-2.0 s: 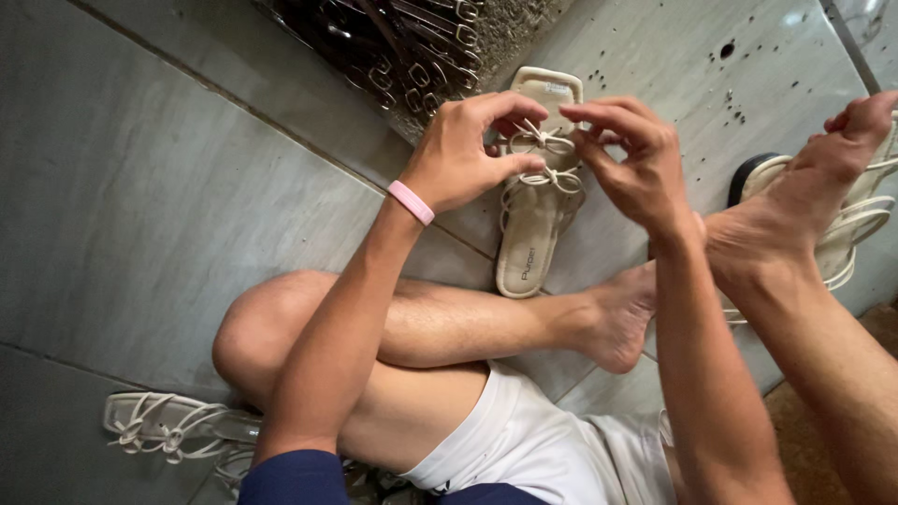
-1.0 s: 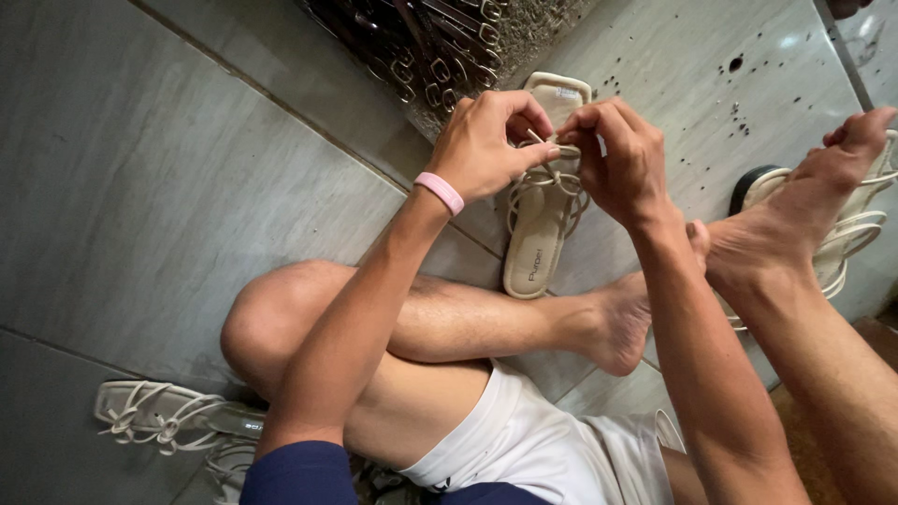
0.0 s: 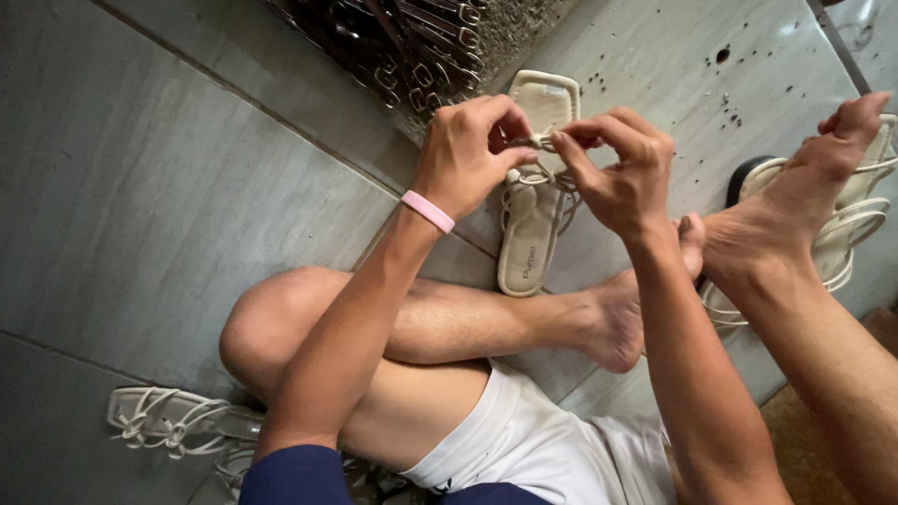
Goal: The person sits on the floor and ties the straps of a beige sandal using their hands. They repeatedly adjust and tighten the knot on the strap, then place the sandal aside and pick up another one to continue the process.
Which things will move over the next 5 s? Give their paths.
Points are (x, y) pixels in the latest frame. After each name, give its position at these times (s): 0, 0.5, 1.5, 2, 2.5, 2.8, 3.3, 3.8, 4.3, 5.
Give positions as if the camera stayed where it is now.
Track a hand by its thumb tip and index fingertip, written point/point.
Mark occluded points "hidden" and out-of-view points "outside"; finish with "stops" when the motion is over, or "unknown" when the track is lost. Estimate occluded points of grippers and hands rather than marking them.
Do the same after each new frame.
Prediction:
beige sandal with bows: (536, 188) (542, 189) (536, 191) (535, 188) (535, 184) (533, 182) (530, 183) (535, 177) (535, 177) (574, 108)
left hand: (536, 154)/(522, 129) (531, 124)/(520, 105) (551, 152)/(536, 134) (554, 144)/(534, 136) (544, 133)/(534, 125) (521, 145)/(514, 110) (523, 150)/(517, 115) (510, 144)/(506, 92) (544, 145)/(538, 118) (493, 126)/(479, 99)
right hand: (555, 133)/(563, 126) (598, 140)/(597, 126) (570, 140)/(554, 125) (559, 134)/(558, 133) (567, 124)/(557, 116) (573, 143)/(574, 129) (564, 122)/(568, 125) (589, 164)/(596, 148) (579, 191)/(613, 155) (543, 179)/(668, 113)

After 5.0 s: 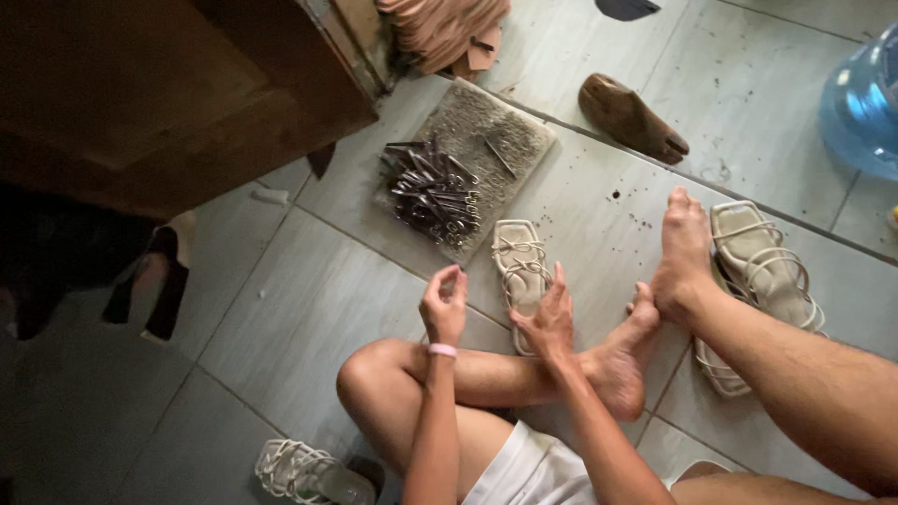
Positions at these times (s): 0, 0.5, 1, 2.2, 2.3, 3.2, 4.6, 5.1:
beige sandal with bows: (523, 281) (475, 262) (429, 501) outside outside hidden hidden hidden
beige strappy sandal: (761, 269) (761, 269) (761, 269) (761, 269) (761, 269) (799, 229) (507, 266) (511, 285)
left hand: (464, 274)/(458, 267) (384, 374)/(384, 359) (400, 502)/(400, 486) (485, 433)/(479, 420) (497, 425)/(490, 409) (663, 302)/(639, 299) (499, 263)/(501, 250) (515, 278)/(516, 276)
right hand: (510, 312)/(561, 267) (461, 311)/(516, 247) (417, 394)/(403, 358) (502, 310)/(501, 306) (509, 298)/(509, 294) (759, 241)/(849, 221) (531, 321)/(518, 331) (525, 308)/(514, 313)

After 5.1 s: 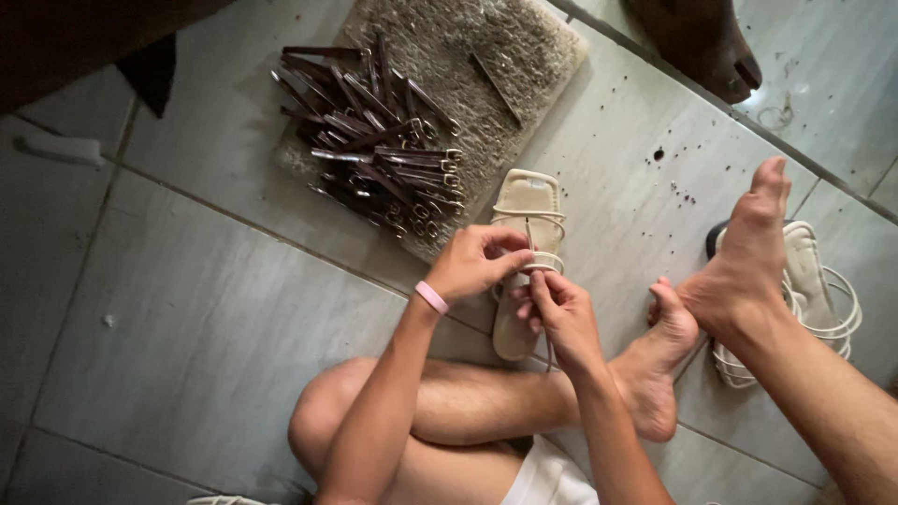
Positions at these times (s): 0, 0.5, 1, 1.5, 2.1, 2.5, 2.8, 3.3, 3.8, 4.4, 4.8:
beige strap cord: (537, 283) (530, 219) (532, 251) (527, 220) (525, 222) (541, 211) (526, 209) (528, 203) (521, 179) (551, 239) (586, 201)
left hand: (531, 256)/(529, 244) (529, 242)/(526, 198) (531, 266)/(541, 228) (534, 263)/(530, 240) (539, 254)/(538, 227) (532, 277)/(541, 214) (531, 280)/(543, 227) (528, 282)/(542, 218) (532, 262)/(536, 234) (549, 251)/(543, 233) (549, 245)/(548, 236)
right hand: (535, 276)/(517, 277) (542, 303)/(534, 283) (530, 325)/(534, 290) (545, 311)/(546, 296) (535, 310)/(531, 299) (545, 298)/(538, 284) (540, 293)/(547, 280) (542, 287)/(539, 274) (543, 264)/(543, 253) (553, 251)/(558, 239) (551, 253)/(559, 215)

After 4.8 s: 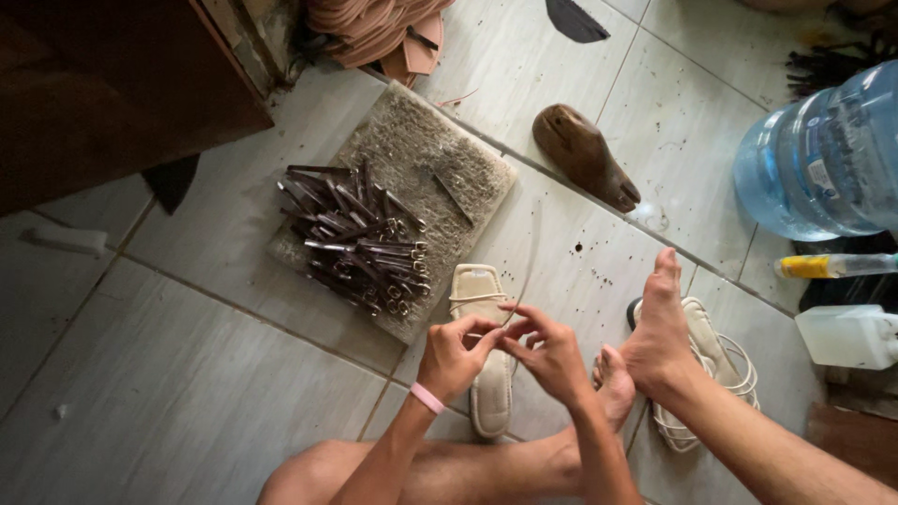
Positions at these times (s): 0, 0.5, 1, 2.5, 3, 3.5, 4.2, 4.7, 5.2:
beige strappy sandal: (484, 351) (487, 359) (483, 361) (483, 357) (475, 353) (465, 344) stops
beige strap cord: (522, 292) (535, 358) (538, 415) (530, 383) (520, 372) (538, 355) (495, 368) (510, 321) (499, 329)
left hand: (498, 331)/(496, 324) (495, 346)/(495, 346) (488, 351)/(485, 351) (496, 354)/(491, 353) (491, 344)/(490, 347) (484, 337)/(486, 340) (489, 341)/(489, 340) (489, 345)/(483, 342) (482, 334)/(481, 336)
right hand: (500, 338)/(503, 305) (535, 343)/(511, 349) (524, 398)/(515, 375) (549, 441)/(547, 434) (513, 385)/(518, 382) (586, 364)/(582, 364) (491, 382)/(496, 385) (520, 353)/(528, 354) (517, 347)/(520, 344)

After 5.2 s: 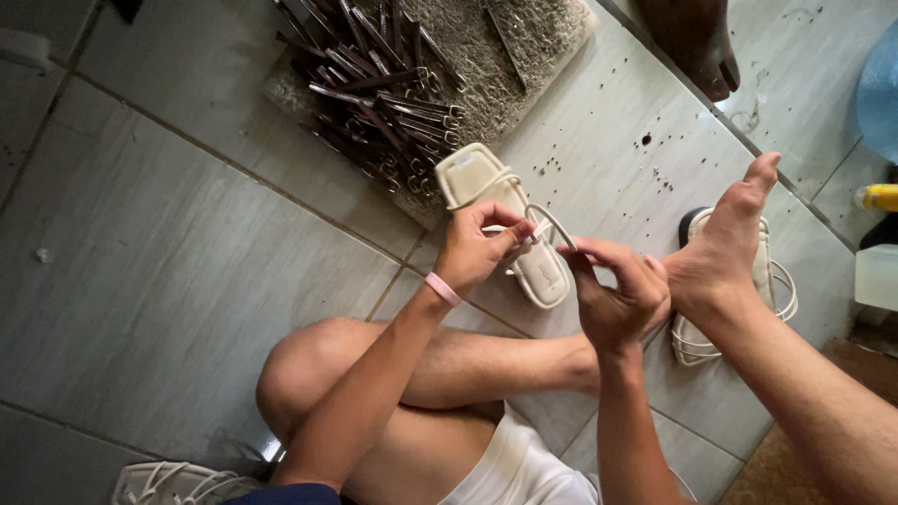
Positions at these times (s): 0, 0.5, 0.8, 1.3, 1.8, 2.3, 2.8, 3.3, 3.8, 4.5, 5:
beige strappy sandal: (505, 226) (503, 219) (504, 219) (503, 221) (502, 229) (502, 247) (508, 252) (509, 252) (505, 248) (501, 253) (496, 247)
beige strap cord: (553, 223) (563, 230) (536, 256) (526, 252) (530, 243) (522, 251) (529, 276) (533, 293) (522, 276) stops
left hand: (527, 224)/(525, 227) (524, 220)/(523, 222) (527, 224)/(524, 225) (528, 227)/(524, 228) (524, 230)/(521, 230) (526, 244)/(523, 248) (526, 250)/(524, 256) (525, 249)/(523, 258) (519, 252)/(519, 259) (515, 260)/(517, 264) (511, 255)/(514, 260)
right hand: (572, 249)/(579, 247) (576, 264)/(587, 265) (529, 273)/(533, 267) (519, 269)/(521, 268) (555, 253)/(561, 228) (539, 267)/(545, 260) (552, 324)/(559, 316) (559, 357)/(563, 338) (527, 305)/(532, 293) (517, 272)/(524, 247) (530, 287)/(542, 277)

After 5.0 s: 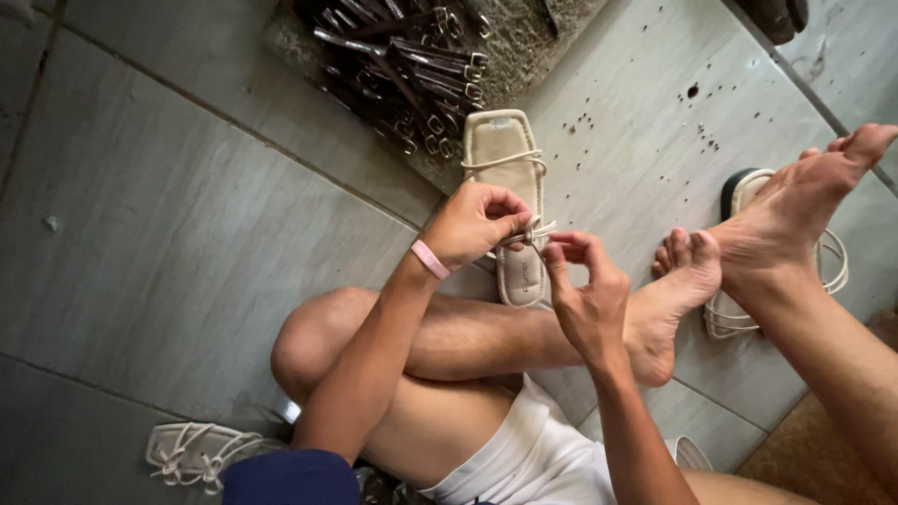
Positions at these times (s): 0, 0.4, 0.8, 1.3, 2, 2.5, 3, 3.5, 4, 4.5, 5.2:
beige strappy sandal: (511, 208) (505, 205) (504, 207) (500, 210) (495, 204) (492, 206) (496, 205) (490, 207) (488, 204) (478, 200) (486, 205)
beige strap cord: (532, 237) (531, 234) (529, 247) (532, 247) (525, 243) (538, 250) (529, 236) (526, 231) (510, 229) (509, 230) (533, 235)
left hand: (527, 217)/(529, 221) (524, 213)/(529, 222) (517, 215)/(520, 222) (528, 253)/(529, 221) (520, 234)/(522, 212) (508, 218)/(509, 214) (497, 208)/(500, 207) (493, 206)/(495, 208) (494, 205)/(494, 204) (494, 198)/(487, 195) (517, 222)/(512, 202)
right hand: (545, 251)/(559, 241) (538, 261)/(532, 257) (540, 278)/(541, 269) (537, 270)/(540, 262) (537, 267)/(538, 255) (536, 255)/(541, 225) (509, 237)/(514, 207) (509, 236)/(517, 209) (514, 237)/(520, 226) (516, 237)/(518, 226) (577, 253)/(553, 247)

